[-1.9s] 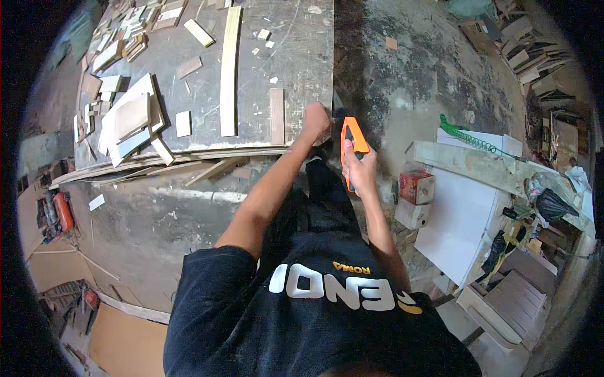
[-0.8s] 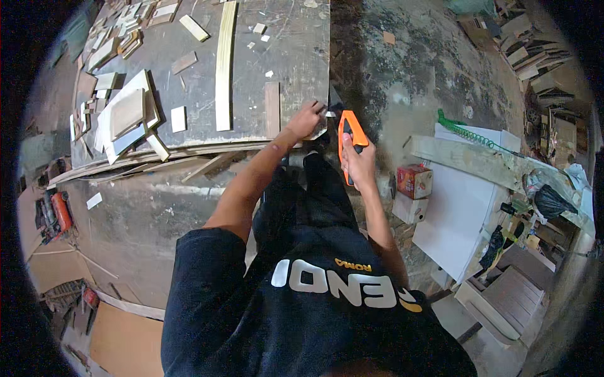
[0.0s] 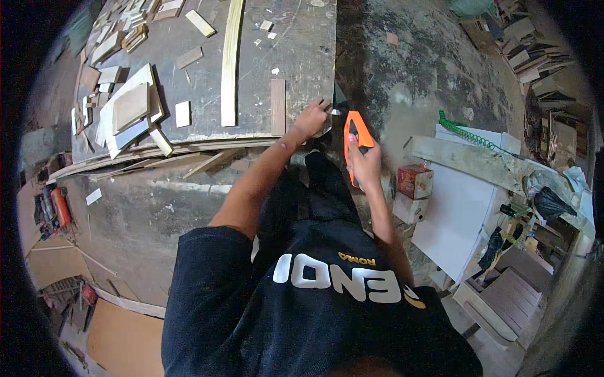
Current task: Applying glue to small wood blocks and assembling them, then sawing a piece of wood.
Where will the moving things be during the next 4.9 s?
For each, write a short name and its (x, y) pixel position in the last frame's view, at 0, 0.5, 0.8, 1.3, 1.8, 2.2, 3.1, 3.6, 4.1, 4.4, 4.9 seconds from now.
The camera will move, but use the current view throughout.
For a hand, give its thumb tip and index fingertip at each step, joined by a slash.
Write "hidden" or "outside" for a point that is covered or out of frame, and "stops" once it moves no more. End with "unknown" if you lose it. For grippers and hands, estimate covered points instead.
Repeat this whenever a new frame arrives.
right hand: (349, 134)/(350, 143) (351, 139)/(351, 149) (350, 138)/(350, 146) (347, 135)/(349, 143) (353, 138)/(359, 146) (358, 132)/(360, 147) (358, 137)/(359, 149) (352, 127)/(351, 129) (351, 134)/(350, 136) (354, 134)/(353, 136) (351, 139)/(350, 142)

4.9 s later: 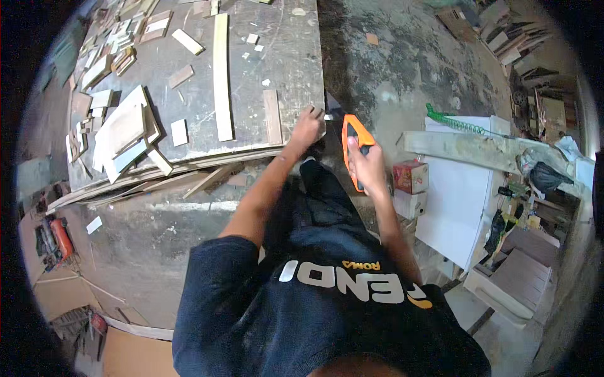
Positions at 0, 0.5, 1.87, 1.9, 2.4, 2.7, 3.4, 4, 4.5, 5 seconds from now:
orange-handled hand saw: (354, 131) (350, 127) (346, 121) (347, 123) (349, 130) stops
right hand: (349, 140)/(348, 143) (345, 134)/(346, 136) (340, 131)/(340, 130) (341, 133)/(341, 132) (343, 139)/(344, 140) (345, 143)/(345, 142) (344, 137)/(344, 139) (345, 137)/(346, 143) stops

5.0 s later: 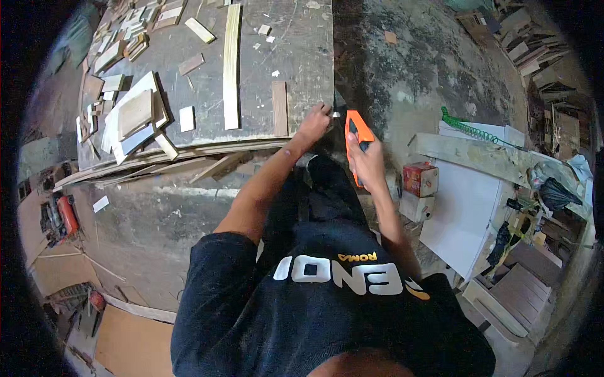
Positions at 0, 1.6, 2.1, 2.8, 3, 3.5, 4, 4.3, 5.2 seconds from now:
orange-handled hand saw: (356, 126) (355, 119) (351, 116) (362, 125) (361, 123) (363, 110) (359, 121) stops
right hand: (348, 138)/(349, 139) (349, 131)/(351, 135) (347, 130)/(347, 129) (354, 130)/(353, 135) (354, 127)/(354, 137) (367, 93)/(370, 108) (349, 120)/(351, 127) (351, 123)/(353, 129) (354, 126)/(355, 133)

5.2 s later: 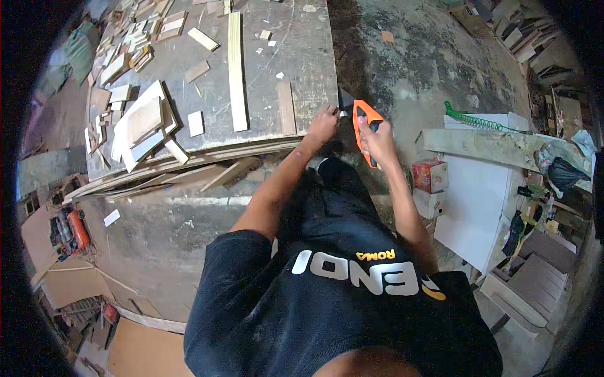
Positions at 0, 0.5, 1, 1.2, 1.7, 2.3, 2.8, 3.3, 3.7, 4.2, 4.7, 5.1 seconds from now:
left hand: (335, 121)/(336, 114) (331, 114)/(331, 109) (325, 91)/(318, 77) (325, 91)/(318, 75) (324, 94)/(321, 81) (323, 91)/(321, 85) stops
right hand: (359, 119)/(361, 126) (355, 124)/(354, 127) (350, 125)/(352, 130) (353, 126)/(355, 131) (355, 128)/(356, 134) (355, 125)/(356, 130) (352, 130)/(353, 130) (352, 114)/(353, 123) (349, 118)/(350, 123) (350, 126)/(352, 128) stops

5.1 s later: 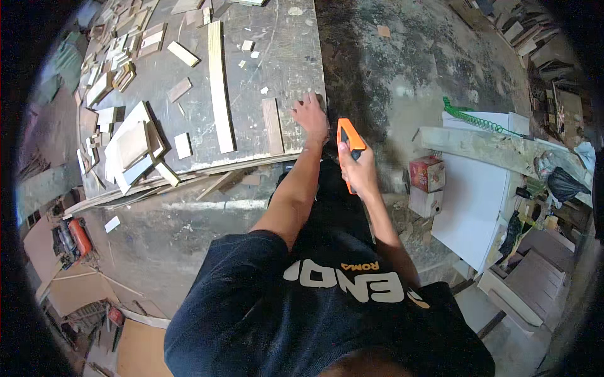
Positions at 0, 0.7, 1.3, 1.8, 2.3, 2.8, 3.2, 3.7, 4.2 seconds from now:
small thin wood piece: hidden hidden hidden (334, 126) (331, 126) (328, 126) (328, 124) (328, 115) (328, 115)
left hand: (313, 104)/(313, 97) (314, 104)/(311, 99) (316, 103)/(313, 95) (317, 105)/(314, 97) (316, 105)/(313, 97) (325, 132)/(323, 121) (322, 132)/(325, 121) (319, 124)/(325, 113) (319, 123)/(327, 112)
right hand: (340, 147)/(343, 149) (341, 157)/(344, 158) (346, 149)/(348, 154) (346, 134)/(350, 142) (345, 148)/(346, 149) (343, 148)/(346, 153) (347, 149)/(348, 153) (340, 139)/(343, 141) (340, 136)/(342, 135)

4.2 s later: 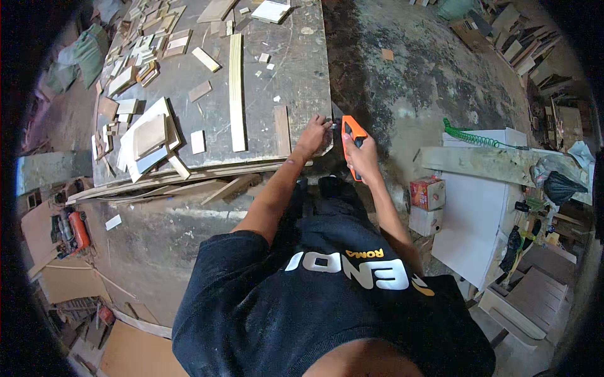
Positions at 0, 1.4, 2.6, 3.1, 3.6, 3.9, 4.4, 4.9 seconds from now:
orange-handled hand saw: (351, 130) (358, 133) (351, 145) (355, 140) (351, 137) (355, 144) (356, 149) (348, 138)
right hand: (343, 139)/(345, 140) (354, 139)/(358, 150) (343, 156)/(346, 159) (347, 150)/(349, 150) (344, 150)/(347, 153) (348, 153)/(350, 153) (345, 160)/(347, 163) (339, 151)/(342, 149)

